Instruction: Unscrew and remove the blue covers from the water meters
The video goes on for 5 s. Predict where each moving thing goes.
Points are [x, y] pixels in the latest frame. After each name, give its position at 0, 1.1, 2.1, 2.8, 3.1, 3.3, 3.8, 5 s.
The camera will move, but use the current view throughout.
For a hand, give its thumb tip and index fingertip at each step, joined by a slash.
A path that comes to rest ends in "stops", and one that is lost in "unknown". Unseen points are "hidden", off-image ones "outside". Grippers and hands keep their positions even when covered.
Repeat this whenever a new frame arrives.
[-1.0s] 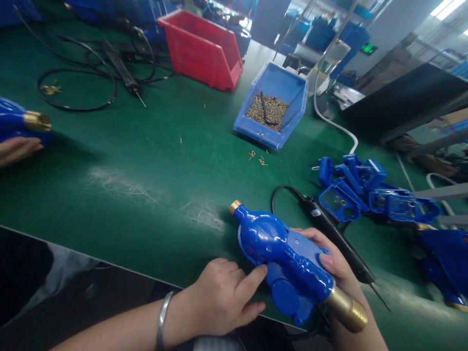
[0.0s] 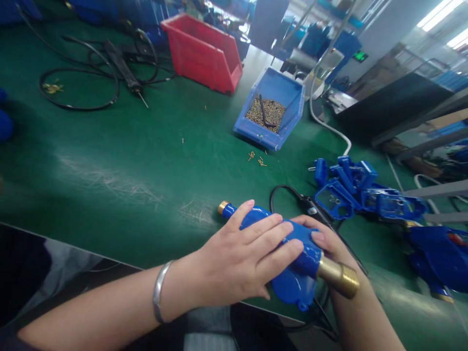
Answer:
blue water meter with brass fittings: [287, 255] [294, 240] [287, 227] [277, 232] [259, 230] [248, 222] [227, 226] [225, 224]
left hand: [278, 285]/[297, 241] [298, 215]/[274, 189] [290, 207]/[281, 183] [260, 200]/[251, 195] [242, 205]/[239, 205] [212, 219]/[206, 211] [219, 268]/[216, 265] [225, 268]/[219, 267]
right hand: [309, 231]/[290, 225] [317, 212]/[277, 207] [313, 205]/[284, 204] [305, 219]/[298, 205] [269, 221]/[291, 195] [244, 217]/[279, 184] [219, 237]/[250, 184] [225, 257]/[237, 225]

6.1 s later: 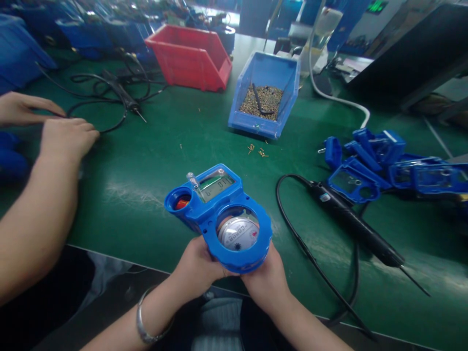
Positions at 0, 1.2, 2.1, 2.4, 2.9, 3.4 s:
blue water meter with brass fittings: [223, 219] [198, 210] [259, 212] [269, 219] [283, 231] [288, 255]
right hand: [234, 253]/[240, 222] [187, 267]/[213, 168] [287, 201]/[281, 190] [300, 214]/[291, 202] [311, 234]/[294, 214] unknown

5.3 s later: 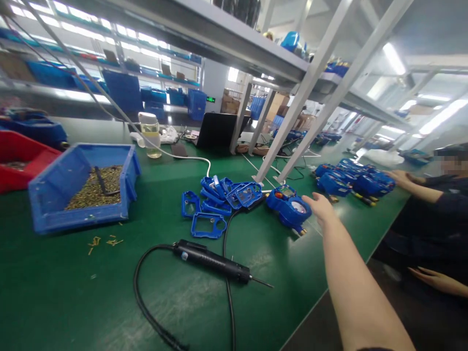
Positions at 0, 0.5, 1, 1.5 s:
blue water meter with exposed display board: [289, 209] [290, 222] [135, 346] outside
right hand: [308, 189]/[307, 187] [302, 212]/[297, 214] [148, 345]/[173, 279] outside

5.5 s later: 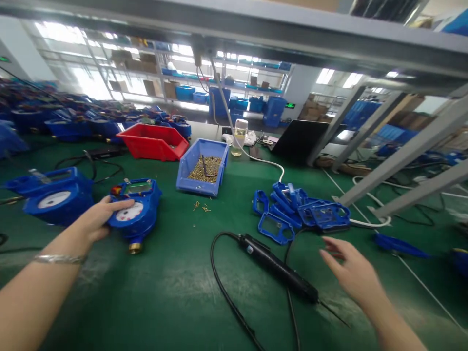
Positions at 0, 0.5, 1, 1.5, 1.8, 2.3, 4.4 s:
blue water meter with exposed display board: [135, 210] [190, 288] [192, 294] [182, 283] [182, 283] [182, 283] [192, 294]
blue meter cover with window: [276, 229] [274, 233] [248, 287] [222, 321] [211, 331] outside [188, 252]
left hand: [135, 202]/[128, 196] [183, 279]/[170, 254] [175, 276]/[158, 245] [234, 338]/[207, 294] [204, 290]/[210, 291] outside [190, 290]/[172, 243]
right hand: [318, 244]/[320, 236] [286, 229]/[287, 226] [272, 271]/[268, 276] [229, 292]/[221, 289] [222, 288]/[217, 287] outside [194, 274]/[185, 228]

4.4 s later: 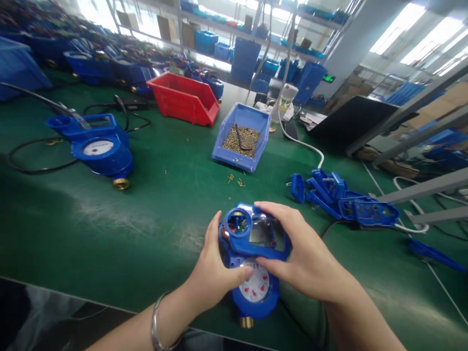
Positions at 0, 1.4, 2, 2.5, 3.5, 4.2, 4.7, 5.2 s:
blue water meter with exposed display board: [251, 268] [252, 258] [253, 252] [253, 261] [255, 256] [251, 263] stops
left hand: [250, 265]/[220, 215] [243, 241]/[228, 218] [242, 238]/[227, 218] [245, 238]/[228, 216] [250, 236]/[231, 217] [249, 239]/[233, 218] [248, 240]/[234, 221] [249, 244]/[235, 223]
right hand: [261, 253]/[259, 208] [255, 263]/[262, 209] [265, 224]/[264, 206] [292, 198]/[289, 204] [262, 203]/[247, 216] [259, 206]/[248, 219] [258, 206]/[253, 222] [256, 206]/[250, 220]

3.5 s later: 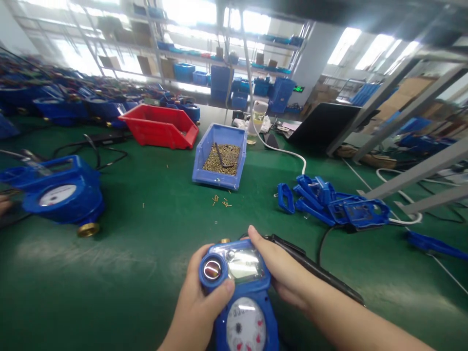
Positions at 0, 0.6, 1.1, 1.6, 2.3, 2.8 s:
blue water meter with exposed display board: [241, 295] [238, 307] [236, 305] stops
left hand: [231, 273]/[212, 248] [229, 277]/[214, 250] [228, 278]/[216, 253] [230, 284]/[215, 257] stops
right hand: [243, 226]/[230, 244] [240, 230]/[231, 248] [239, 230]/[236, 251] [237, 231]/[232, 249] [241, 229]/[238, 252] [242, 231]/[234, 245]

